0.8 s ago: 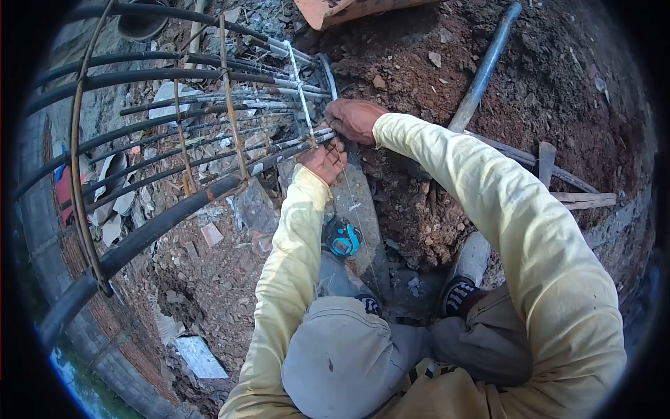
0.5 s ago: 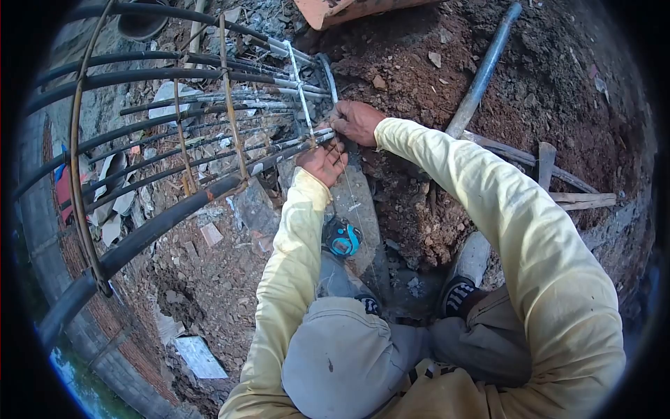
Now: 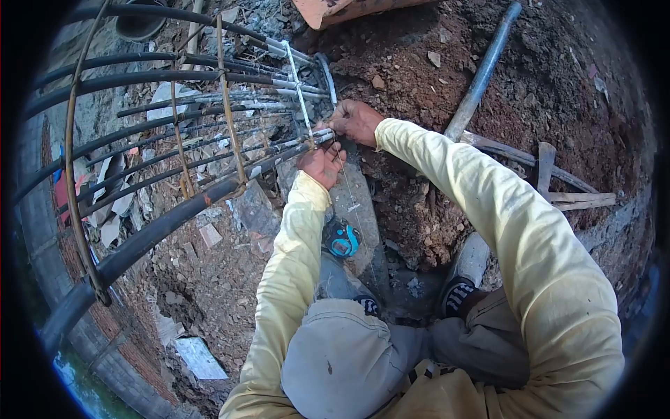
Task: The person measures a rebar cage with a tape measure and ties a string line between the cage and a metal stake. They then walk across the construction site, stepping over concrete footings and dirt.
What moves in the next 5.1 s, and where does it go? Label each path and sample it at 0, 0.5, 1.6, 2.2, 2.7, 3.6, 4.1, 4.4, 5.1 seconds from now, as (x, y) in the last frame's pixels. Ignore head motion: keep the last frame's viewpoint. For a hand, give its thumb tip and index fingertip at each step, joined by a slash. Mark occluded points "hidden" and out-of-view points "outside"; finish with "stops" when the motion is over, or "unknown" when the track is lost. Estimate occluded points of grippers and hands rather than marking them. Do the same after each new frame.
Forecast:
thin string line: (342, 166) (343, 167) (342, 167) (342, 169) (339, 148) hidden hidden hidden hidden
left hand: (317, 129)/(325, 133) (316, 129)/(323, 128) (316, 133)/(323, 128) (329, 140)/(329, 133) (386, 178)/(380, 162) (339, 112)/(327, 111) (332, 118)/(319, 115) (323, 123)/(315, 115) (318, 123)/(312, 117)
right hand: (332, 123)/(335, 126) (334, 124)/(335, 124) (332, 124)/(334, 127) (332, 125)/(334, 128) (333, 123)/(333, 126) (333, 127)/(329, 124) (335, 136)/(334, 140) (343, 124)/(344, 129) (351, 130)/(357, 132)

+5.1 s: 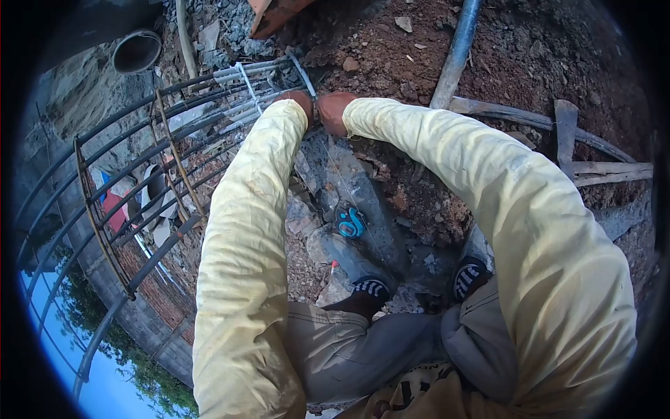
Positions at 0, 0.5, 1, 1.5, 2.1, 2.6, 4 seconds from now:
thin string line: hidden hidden (324, 111) (326, 110) (343, 140) (350, 154) (329, 205)
left hand: (301, 120)/(297, 114) (306, 112)/(299, 108) (296, 119)/(297, 117) (298, 115)/(299, 115) (345, 184)/(339, 183) (343, 180)/(343, 177) (353, 232)/(335, 201)
right hand: (330, 122)/(338, 122) (328, 110)/(322, 105) (340, 110)/(345, 109) (356, 98)/(356, 99) (365, 95)/(365, 91) (367, 103)/(366, 96) (462, 130)/(451, 116)

